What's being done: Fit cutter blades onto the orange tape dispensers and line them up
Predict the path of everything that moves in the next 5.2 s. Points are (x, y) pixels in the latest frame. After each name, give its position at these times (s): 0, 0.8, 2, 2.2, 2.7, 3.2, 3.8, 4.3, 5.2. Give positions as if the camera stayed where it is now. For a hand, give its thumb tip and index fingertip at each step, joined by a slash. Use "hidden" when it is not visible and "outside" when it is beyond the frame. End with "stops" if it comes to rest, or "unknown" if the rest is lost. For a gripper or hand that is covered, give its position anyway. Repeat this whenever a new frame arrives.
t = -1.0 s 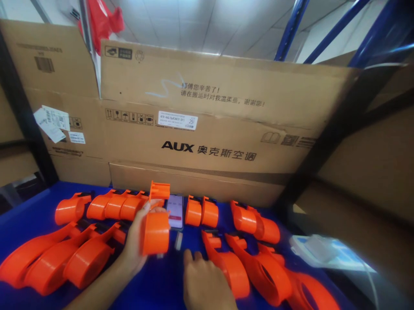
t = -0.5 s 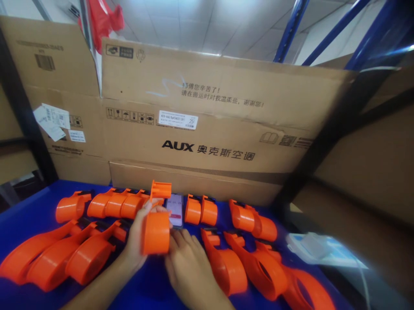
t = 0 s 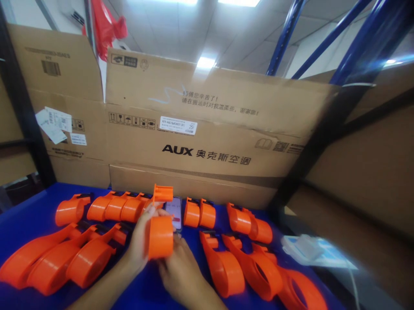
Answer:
orange tape dispenser: (160, 229) (162, 242) (165, 253) (169, 256) (166, 257) (167, 259) (173, 259) (173, 260) (159, 242)
metal cutter blade: hidden (191, 215) (191, 221) (202, 211) (201, 212) (200, 212) (190, 207) (189, 208) (171, 195)
left hand: (157, 206)/(163, 209) (160, 209)/(172, 228) (167, 217)/(178, 221) (171, 218)/(177, 221) (170, 216)/(178, 232) (171, 218)/(177, 236) (173, 219)/(174, 233) (176, 221)/(176, 234) unknown
right hand: (162, 255)/(155, 245) (199, 216)/(197, 215) (195, 218)/(192, 222) (205, 213)/(203, 213) (204, 213)/(202, 215) (202, 215)/(200, 215) (202, 215)/(199, 209) (202, 217)/(196, 214) (145, 276)/(140, 240)

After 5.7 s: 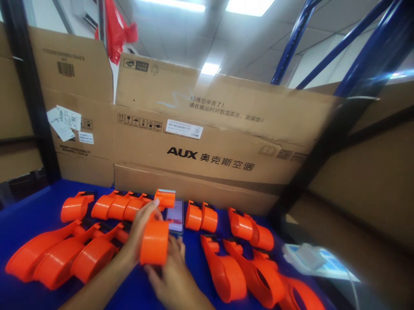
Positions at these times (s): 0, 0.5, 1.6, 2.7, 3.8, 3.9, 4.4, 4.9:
orange tape dispenser: (156, 234) (160, 244) (179, 273) (176, 267) (169, 265) (169, 264) (169, 266) (170, 275)
black plastic blade clip: hidden (194, 226) (199, 225) (183, 221) (177, 216) (177, 216) (179, 218) (187, 228)
left hand: (157, 201)/(159, 218) (166, 208)/(171, 216) (188, 235)/(187, 227) (185, 228)/(183, 220) (180, 224)/(177, 221) (179, 224)/(176, 221) (181, 227)/(177, 220) (186, 234)/(184, 225)
right hand: (152, 266)/(145, 241) (189, 228)/(193, 217) (201, 227)/(201, 218) (197, 230)/(192, 216) (219, 230)/(213, 233) (230, 225)/(225, 225) (219, 237)/(222, 231) (222, 240)/(223, 235)

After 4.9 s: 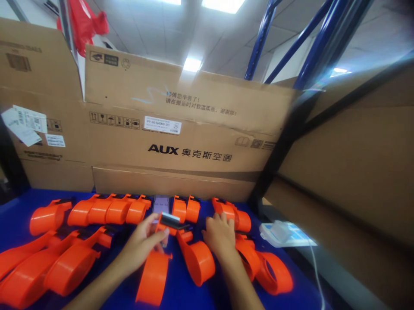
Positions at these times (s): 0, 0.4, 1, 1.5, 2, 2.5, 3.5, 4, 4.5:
orange tape dispenser: (155, 268) (157, 268) (155, 263) (156, 262) (159, 261) (160, 260) (162, 260) (158, 261) (165, 266)
black plastic blade clip: (170, 221) (172, 223) (165, 217) (163, 216) (163, 216) (163, 215) (162, 217) (159, 216) hidden
small blue plastic cap: hidden hidden hidden (198, 210) (186, 217) (181, 217) (173, 222) (171, 220) (176, 234)
left hand: (168, 227)/(167, 218) (170, 229)/(169, 220) (167, 223)/(167, 223) (166, 222)/(165, 219) (165, 221)/(165, 216) (165, 221)/(165, 217) (166, 222)/(165, 218) (165, 223)/(164, 207) (175, 248)/(178, 215)
right hand: (206, 228)/(208, 223) (204, 230)/(204, 227) (202, 224)/(203, 223) (194, 211)/(194, 203) (183, 220)/(180, 212) (184, 224)/(178, 203) (178, 227)/(175, 205) (181, 228)/(184, 202) (181, 224)/(181, 213)

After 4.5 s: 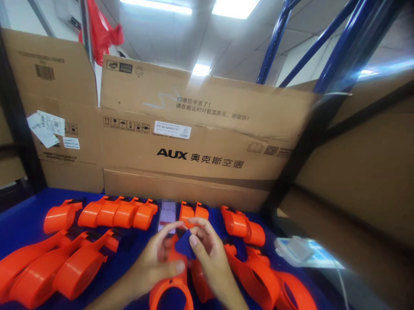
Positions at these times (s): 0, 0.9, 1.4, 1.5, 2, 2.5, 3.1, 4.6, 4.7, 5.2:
orange tape dispenser: (172, 280) (168, 278) (162, 269) (154, 251) (146, 237) (146, 242) (170, 265) (185, 269) (185, 264) (185, 257)
small blue plastic cap: (184, 245) (179, 241) (167, 228) (147, 208) (132, 200) (132, 201) (156, 224) (163, 234) (163, 231) (165, 227)
blue plastic cover plate: hidden hidden hidden hidden hidden hidden (195, 212) (202, 219) (203, 219) (192, 228)
left hand: (184, 261)/(186, 224) (181, 249)/(180, 227) (167, 228)/(169, 217) (156, 213)/(161, 209) (138, 200)/(144, 202) (136, 203)/(142, 204) (155, 224)/(166, 222) (162, 236)/(169, 221) (163, 233)/(166, 218) (167, 230)/(163, 215)
right hand: (189, 234)/(189, 222) (185, 241)/(190, 221) (193, 235)/(191, 217) (195, 236)/(189, 221) (159, 287)/(157, 283) (166, 277)/(165, 281) (212, 222)/(212, 223) (203, 226)/(202, 210) (207, 225)/(207, 209) (197, 237)/(196, 220)

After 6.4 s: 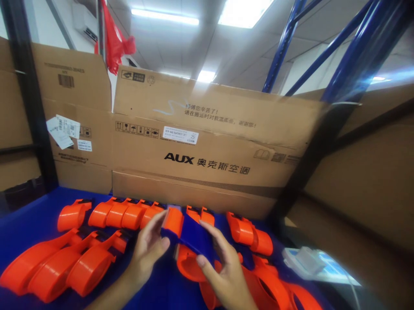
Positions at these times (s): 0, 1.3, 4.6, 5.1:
orange tape dispenser: (186, 250) (181, 229) hidden hidden
blue plastic cover plate: (197, 239) (190, 244) hidden hidden
left hand: (167, 235)/(165, 211) (174, 238)/(163, 221) unknown
right hand: (198, 251)/(201, 223) (194, 249)/(192, 228) (251, 246)/(248, 234) (258, 235)/(256, 229)

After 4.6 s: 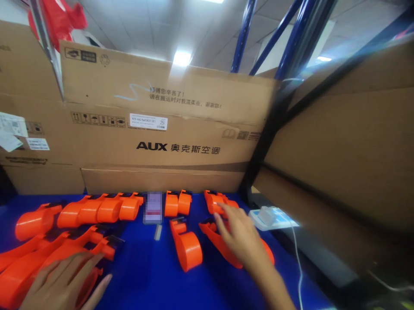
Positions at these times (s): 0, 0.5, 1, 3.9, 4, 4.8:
orange tape dispenser: (232, 205) (231, 206) (223, 178) (153, 260) (149, 260) (141, 253)
metal cutter blade: (158, 232) (158, 232) (158, 232) (167, 237) (168, 238) (168, 208)
right hand: (218, 213)/(217, 204) (229, 204)/(228, 199) (222, 186)/(227, 175) (167, 241)/(162, 227) (167, 241)/(161, 229) (172, 206)/(175, 198)

